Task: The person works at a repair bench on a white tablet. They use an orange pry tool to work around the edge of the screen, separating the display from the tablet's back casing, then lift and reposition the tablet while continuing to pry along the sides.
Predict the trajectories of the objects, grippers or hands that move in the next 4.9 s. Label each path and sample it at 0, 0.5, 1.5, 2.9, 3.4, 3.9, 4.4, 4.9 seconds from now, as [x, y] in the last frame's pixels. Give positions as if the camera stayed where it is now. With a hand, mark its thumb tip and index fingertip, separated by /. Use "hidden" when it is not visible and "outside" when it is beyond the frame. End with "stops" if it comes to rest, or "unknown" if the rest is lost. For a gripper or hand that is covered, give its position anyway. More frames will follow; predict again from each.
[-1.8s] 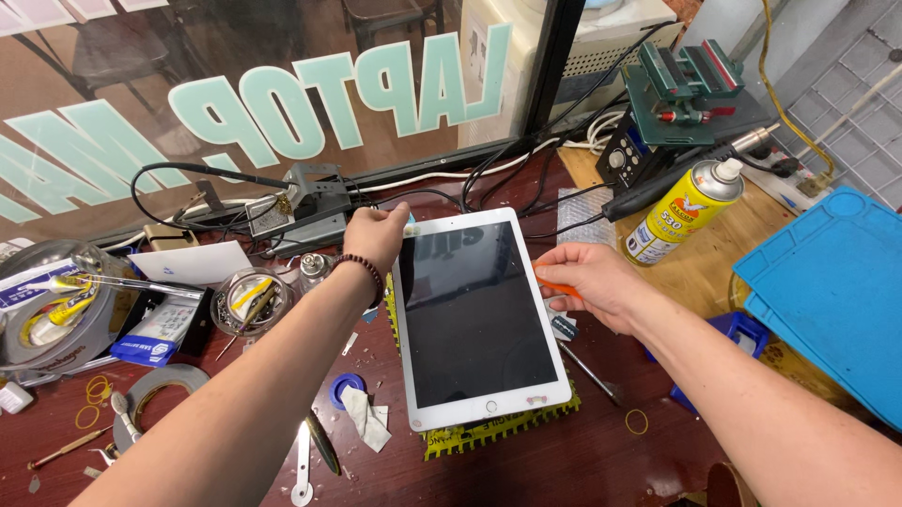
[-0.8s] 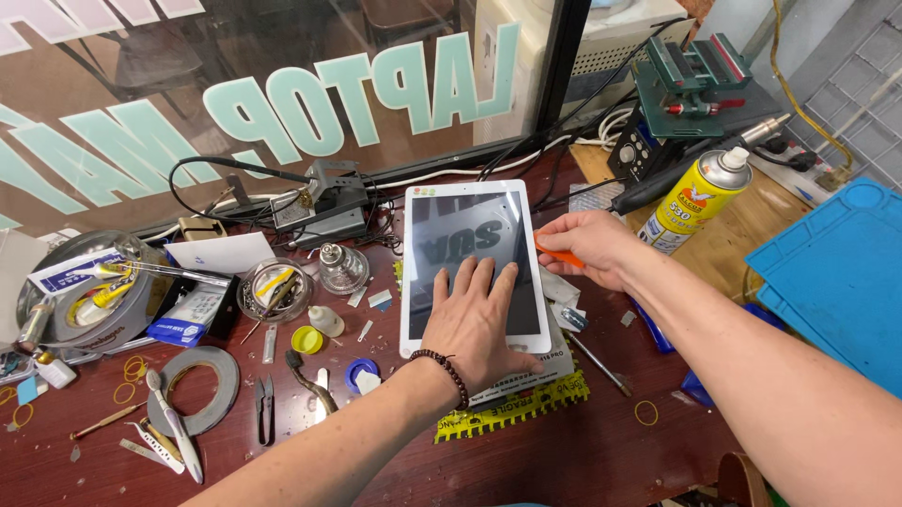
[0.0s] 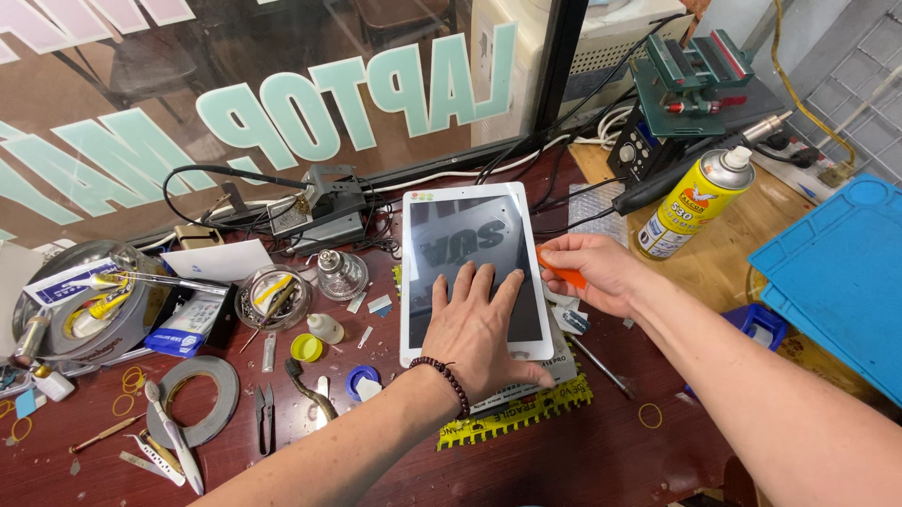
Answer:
white tablet with gold back: [471, 270] [470, 280] [467, 284] [462, 286] [468, 281] [472, 272] [473, 278] [470, 295]
orange pry tool: [562, 272] [554, 273] [554, 272] [554, 304] [567, 299] hidden hidden hidden
left hand: [545, 391]/[514, 271] [538, 218]/[509, 188] [536, 207]/[503, 169] [527, 202]/[499, 191] [528, 190]/[504, 153] [399, 266]/[415, 259] [409, 250]/[422, 251] [422, 244]/[432, 248]
right hand: [546, 251]/[540, 254] [539, 253]/[538, 254] [543, 258]/[543, 259] [547, 289]/[545, 291] [564, 275]/[567, 257] [529, 250]/[534, 261] [532, 266]/[538, 278] [513, 194]/[503, 185]

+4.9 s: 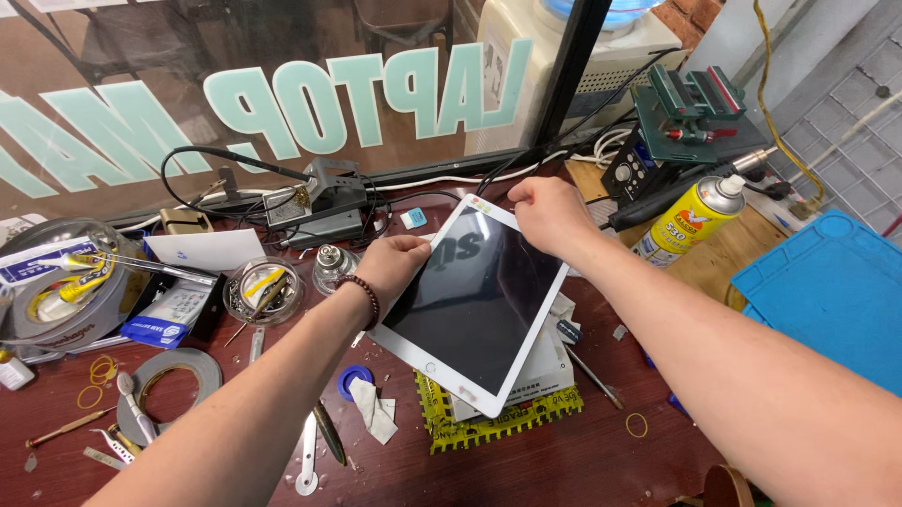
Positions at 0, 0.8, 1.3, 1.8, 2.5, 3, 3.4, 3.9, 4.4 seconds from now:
white tablet with gold back: [474, 300] [472, 303] [478, 301] [478, 299] [480, 293] [482, 292] [480, 293] [478, 288] [450, 220]
orange pry tool: hidden hidden [514, 180] [516, 176] [518, 163] [521, 161] [521, 165] [537, 162] hidden
left hand: [429, 245]/[437, 251] [425, 248]/[440, 241] [426, 258]/[442, 234] [421, 239]/[429, 251] [412, 249]/[419, 259] [412, 249]/[421, 257] [408, 272]/[428, 282] [415, 268]/[435, 270] [401, 196]/[419, 207]
right hand: [524, 203]/[513, 193] [500, 210]/[500, 212] [495, 212]/[499, 211] [495, 207]/[497, 207] [500, 199]/[501, 196] [502, 195]/[502, 195] [501, 198]/[501, 197] [507, 189]/[504, 189] [543, 159]/[553, 171]

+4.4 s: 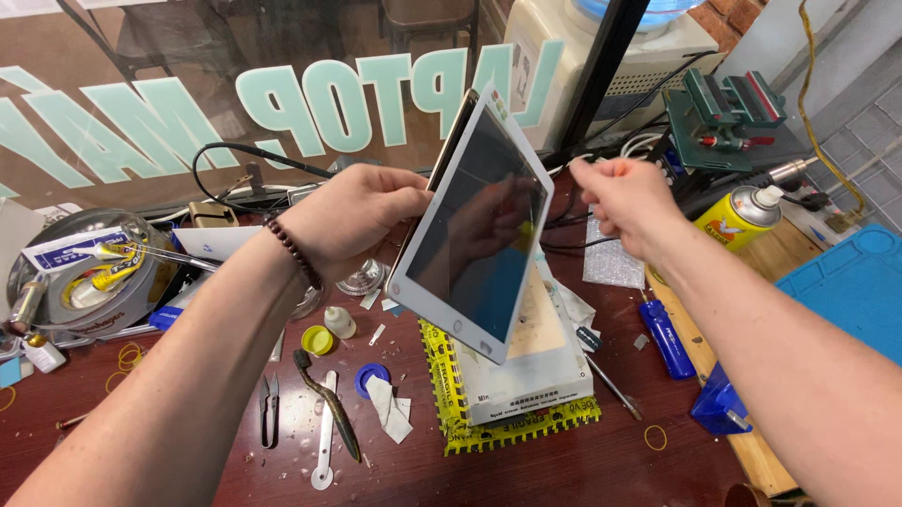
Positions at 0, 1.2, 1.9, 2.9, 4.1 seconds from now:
white tablet with gold back: [476, 225] [533, 252] [541, 251] [529, 248] [516, 238]
orange pry tool: hidden [673, 197] [659, 193] [629, 167] [593, 141]
left hand: [429, 201]/[446, 211] [539, 263]/[538, 255] [552, 270]/[567, 212] [558, 254]/[588, 188] [545, 204]/[534, 200]
right hand: [572, 164]/[581, 177] [687, 168]/[669, 186] [671, 163]/[652, 183] [633, 123]/[621, 145] [596, 98]/[575, 121]

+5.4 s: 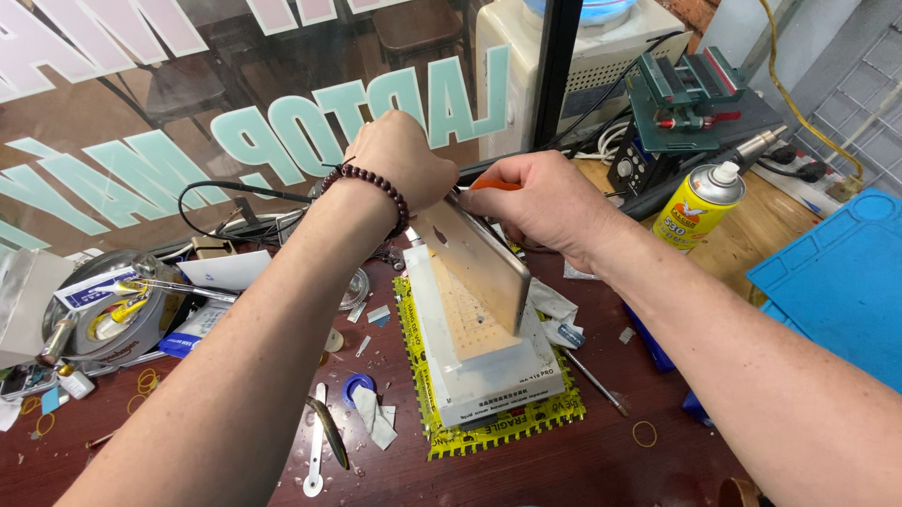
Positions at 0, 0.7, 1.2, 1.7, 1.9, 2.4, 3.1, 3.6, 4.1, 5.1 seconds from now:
white tablet with gold back: [458, 253] [461, 224] [457, 223] [450, 224] [444, 228] [439, 238] [433, 237] [439, 237] [444, 236] [449, 235]
orange pry tool: [492, 183] [508, 183] [549, 206] [545, 219] [551, 228] [546, 235] [558, 261] [564, 266] [560, 274] [554, 274]
left hand: [443, 170]/[418, 177] [491, 251]/[473, 176] [506, 255]/[470, 187] [514, 265]/[509, 206] [538, 293]/[509, 209] [550, 303]/[509, 228] [538, 289]/[498, 231] [536, 290]/[504, 231] [539, 301]/[506, 222] [537, 305]/[499, 234]
right hand: [462, 202]/[469, 210] [486, 193]/[480, 202] [534, 207]/[535, 206] [527, 226]/[529, 212] [539, 233]/[538, 219] [528, 236]/[531, 229] [535, 258]/[535, 246] [545, 257]/[548, 248] [546, 271]/[543, 263] [541, 278]/[545, 272]

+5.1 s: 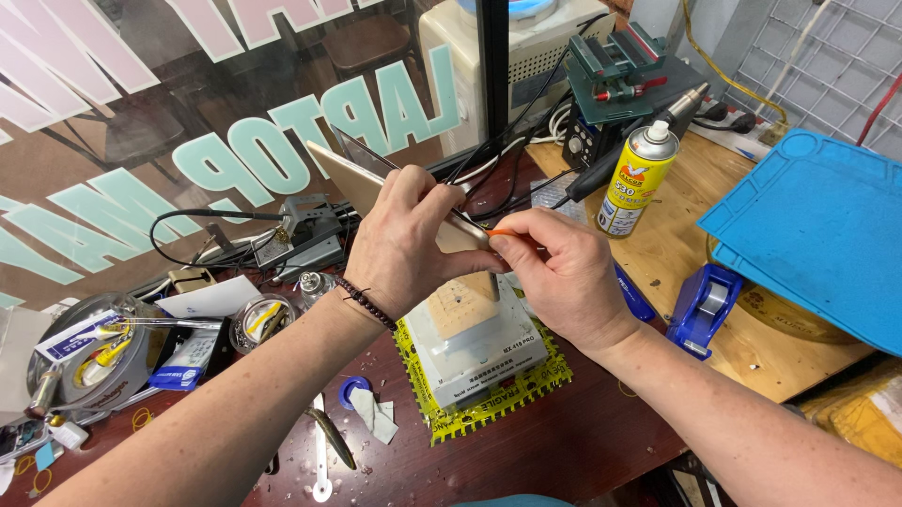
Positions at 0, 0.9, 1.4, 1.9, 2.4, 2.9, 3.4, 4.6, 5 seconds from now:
orange pry tool: [507, 235] [506, 237] [504, 239] [534, 236] [522, 229] [528, 232] [524, 242] [529, 263] [551, 302]
right hand: [497, 240]/[500, 234] [497, 241]/[503, 236] [498, 246]/[501, 239] [515, 235]/[517, 237] [500, 228]/[504, 227] [507, 232]/[505, 230] [508, 240]/[510, 239] [519, 262]/[517, 260] [497, 277]/[501, 268]

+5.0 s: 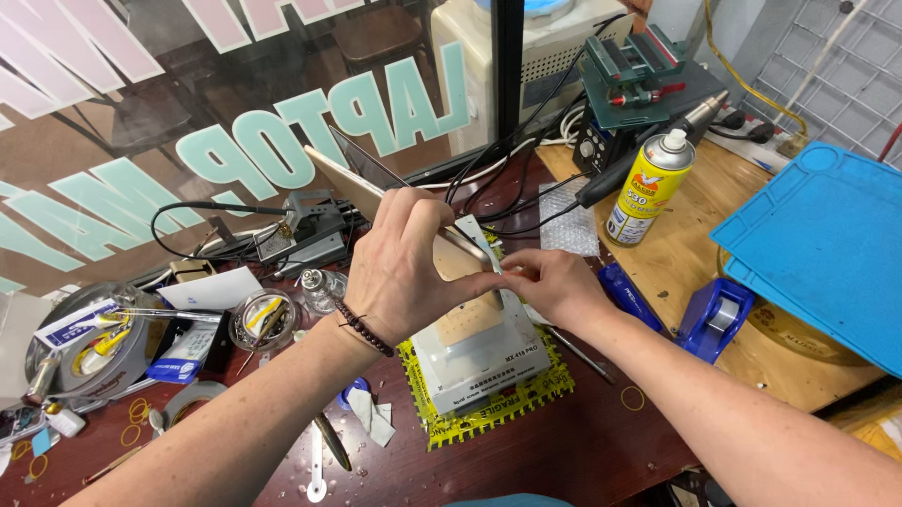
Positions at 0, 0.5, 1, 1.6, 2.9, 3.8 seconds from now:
orange pry tool: [557, 314] [584, 369] stops
thin dark pry card: hidden [532, 301] [532, 301] [532, 301] [550, 313] [507, 213]
left hand: [497, 282]/[448, 219] [484, 289]/[442, 229] [495, 288]/[443, 226] [494, 281]/[446, 228] [494, 277]/[450, 233] [502, 266]/[471, 213]
right hand: [502, 284]/[507, 274] [450, 238]/[438, 232] [458, 236]/[435, 226] [460, 235]/[436, 226] [554, 322]/[559, 309] [519, 217]/[522, 201]

